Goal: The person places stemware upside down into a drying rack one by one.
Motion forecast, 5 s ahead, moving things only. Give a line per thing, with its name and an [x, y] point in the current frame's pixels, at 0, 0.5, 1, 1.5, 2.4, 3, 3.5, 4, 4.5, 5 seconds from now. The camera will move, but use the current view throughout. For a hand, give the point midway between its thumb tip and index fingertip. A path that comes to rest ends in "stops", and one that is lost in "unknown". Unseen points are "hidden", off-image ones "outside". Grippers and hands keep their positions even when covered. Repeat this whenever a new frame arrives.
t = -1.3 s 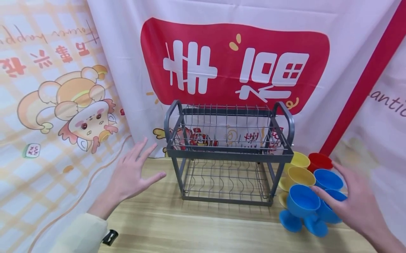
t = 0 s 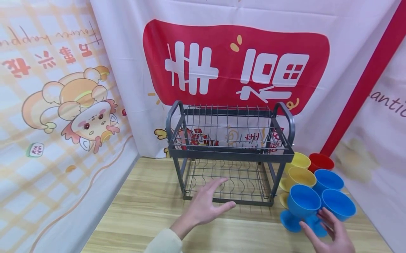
blue plastic goblet: [301, 207] [301, 207] [301, 207] [291, 207] [244, 204] [231, 204] [230, 203] [231, 201] [231, 189] [234, 189]
left hand: [229, 189] [248, 197] [258, 201] [249, 199] [217, 188] [214, 195] [214, 195] [215, 192] [213, 188] [214, 191]
right hand: [309, 212] [306, 210] [300, 205] [289, 204] [237, 204] [222, 206] [220, 204] [222, 202] [232, 195] [235, 186]

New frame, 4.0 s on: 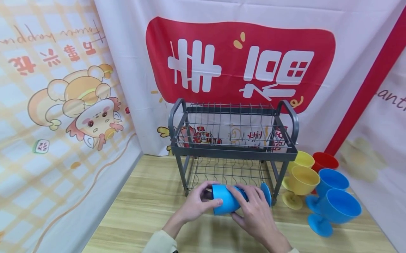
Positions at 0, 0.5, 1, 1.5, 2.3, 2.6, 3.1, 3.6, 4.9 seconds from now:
blue plastic goblet: [233, 199] [233, 187] [236, 187] [237, 188] [260, 194] [274, 199] [303, 195] [325, 163] [282, 104]
left hand: [217, 190] [215, 186] [216, 189] [218, 191] [183, 167] [165, 142] [174, 130] stops
right hand: [224, 200] [234, 193] [237, 184] [235, 187] [258, 191] [272, 194] [299, 191] [320, 162] [278, 103]

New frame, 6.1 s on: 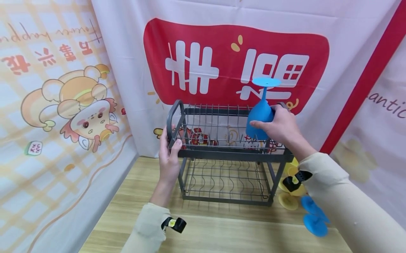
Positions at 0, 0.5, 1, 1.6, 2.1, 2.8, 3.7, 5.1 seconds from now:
blue plastic goblet: [320, 218] [320, 218] [320, 218] [320, 218] [320, 218] [320, 218] [328, 207] [312, 202]
right hand: [258, 113] [258, 114] [269, 110] [314, 123] [336, 160] [343, 190] [332, 207] [319, 198]

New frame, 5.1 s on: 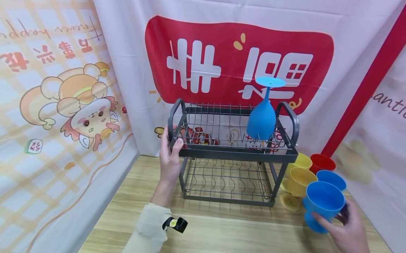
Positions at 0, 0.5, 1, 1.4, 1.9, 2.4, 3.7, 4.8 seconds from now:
blue plastic goblet: [322, 205] [308, 198] [285, 196] [274, 195] [267, 195] [262, 195] [244, 204] [236, 193]
left hand: [173, 130] [173, 130] [173, 130] [173, 131] [169, 136] [182, 173] [228, 197] [216, 192]
right hand: [322, 200] [305, 196] [280, 194] [267, 194] [257, 193] [251, 193] [232, 204] [239, 200]

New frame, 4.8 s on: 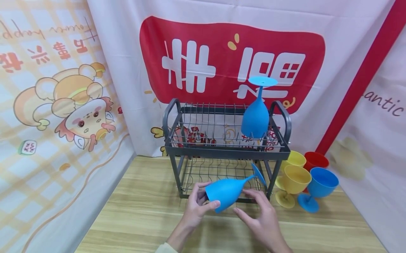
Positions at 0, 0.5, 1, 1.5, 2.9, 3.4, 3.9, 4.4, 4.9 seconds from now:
blue plastic goblet: [231, 191] [231, 193] [230, 196] [233, 199] [281, 199] [299, 193] [314, 182] [321, 151] [325, 129]
left hand: [211, 190] [213, 197] [220, 200] [223, 202] [168, 131] stops
right hand: [235, 198] [232, 194] [230, 193] [231, 195] [278, 195] [295, 190] [313, 178] [319, 149] [320, 128]

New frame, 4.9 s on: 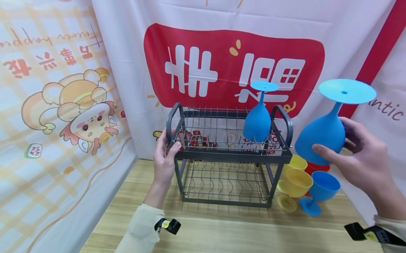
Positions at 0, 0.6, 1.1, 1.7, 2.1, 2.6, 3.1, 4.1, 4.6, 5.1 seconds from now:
blue plastic goblet: [325, 132] [290, 119] [249, 112] [229, 108] [225, 110] [224, 115] stops
right hand: [321, 131] [287, 118] [246, 111] [227, 106] [222, 108] [222, 114] [222, 117] [257, 117] [289, 133] [305, 157]

